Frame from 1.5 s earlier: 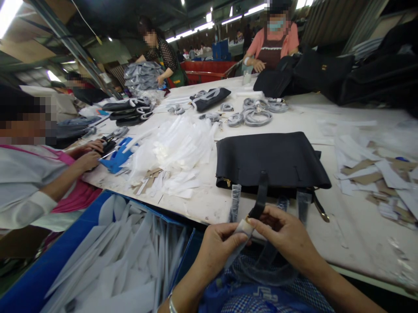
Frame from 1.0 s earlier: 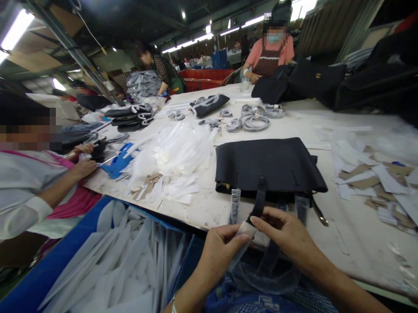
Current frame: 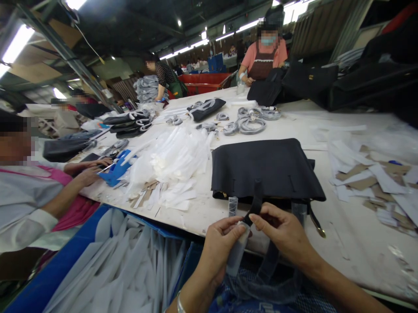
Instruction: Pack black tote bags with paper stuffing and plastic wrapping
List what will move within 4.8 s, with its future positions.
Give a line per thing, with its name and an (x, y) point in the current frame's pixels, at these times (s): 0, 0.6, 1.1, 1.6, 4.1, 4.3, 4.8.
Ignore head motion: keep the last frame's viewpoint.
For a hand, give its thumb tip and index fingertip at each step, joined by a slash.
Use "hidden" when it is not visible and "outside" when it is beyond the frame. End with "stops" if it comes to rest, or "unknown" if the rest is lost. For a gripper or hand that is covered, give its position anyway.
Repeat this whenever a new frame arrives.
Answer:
short clear plastic sleeve: (237, 250) (241, 238) (242, 241) (246, 225) (258, 207) (259, 209) (260, 213)
left hand: (247, 226)/(245, 218) (252, 228)/(242, 210) (250, 217)/(247, 211) (256, 206)/(253, 203) (249, 242)/(275, 235) (247, 240)/(275, 234) (210, 201)/(231, 190)
right hand: (250, 215)/(256, 224) (253, 210)/(259, 221) (251, 211)/(259, 222) (263, 210)/(258, 206) (266, 301)/outside (314, 256)/(307, 264) (318, 221)/(288, 208)

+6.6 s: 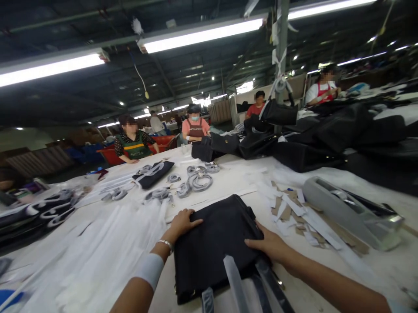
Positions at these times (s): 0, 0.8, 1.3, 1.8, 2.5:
black tote bag: (217, 246) (213, 251) (220, 259) (225, 241) (216, 238)
left hand: (202, 221)/(195, 213) (204, 274)/(208, 274) (233, 282)/(238, 282) (239, 264)/(241, 259) (160, 289)/(154, 282)
right hand: (247, 241)/(247, 221) (189, 195)/(177, 195) (214, 202)/(210, 195) (270, 243)/(260, 223) (260, 228)/(257, 218)

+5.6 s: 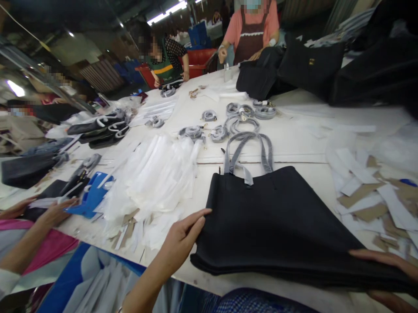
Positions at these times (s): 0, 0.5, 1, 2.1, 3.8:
black tote bag: (278, 226) (275, 223) (274, 220) (265, 231) (246, 199)
left hand: (203, 218)/(208, 210) (214, 265)/(212, 239) (210, 262)/(207, 243) (254, 242)/(252, 215) (254, 226)/(254, 209)

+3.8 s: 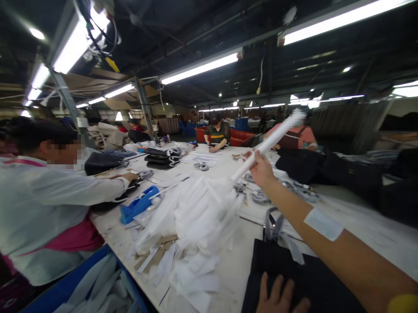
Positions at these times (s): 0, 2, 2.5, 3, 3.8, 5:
black tote bag: (300, 283) outside outside outside outside outside
white foam roll: (268, 144) outside outside outside hidden hidden
left hand: outside/(313, 302) outside/(256, 290) unknown
right hand: (249, 150)/(246, 153) outside outside outside outside outside

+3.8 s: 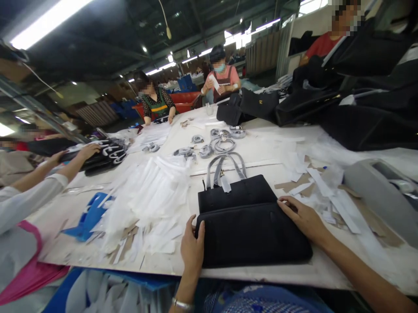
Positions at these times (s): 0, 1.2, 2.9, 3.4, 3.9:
black tote bag: (247, 222) (245, 224) (240, 226) (217, 204) (241, 218)
left hand: (201, 222)/(194, 215) (213, 218)/(211, 212) (245, 214)/(244, 196) unknown
right hand: (279, 202)/(278, 202) (271, 207)/(266, 202) unknown

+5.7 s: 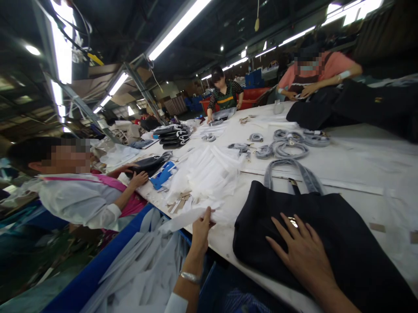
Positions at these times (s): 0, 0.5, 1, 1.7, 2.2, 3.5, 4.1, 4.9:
black tote bag: (313, 243) (313, 243) (313, 243) (293, 226) (285, 216) (284, 232) (291, 234) (288, 236)
short clear plastic sleeve: hidden hidden hidden hidden (292, 187) (289, 197) (290, 178) (293, 202)
long translucent plastic sleeve: (185, 219) (220, 211) (284, 232) (280, 233) (283, 234) (258, 213) (262, 213) (262, 214)
left hand: (210, 207)/(214, 211) (221, 201)/(226, 194) (292, 240)/(301, 223) (309, 246)/(309, 232) (308, 241)/(308, 231) (266, 220)/(273, 211) (270, 221)/(275, 213) (269, 221)/(276, 213)
right hand: (272, 238)/(273, 219) (271, 237)/(273, 219) (312, 252)/(296, 231) (287, 182)/(292, 181) (290, 171)/(290, 171) (294, 215)/(287, 210) (292, 161)/(292, 164) (304, 228)/(294, 223)

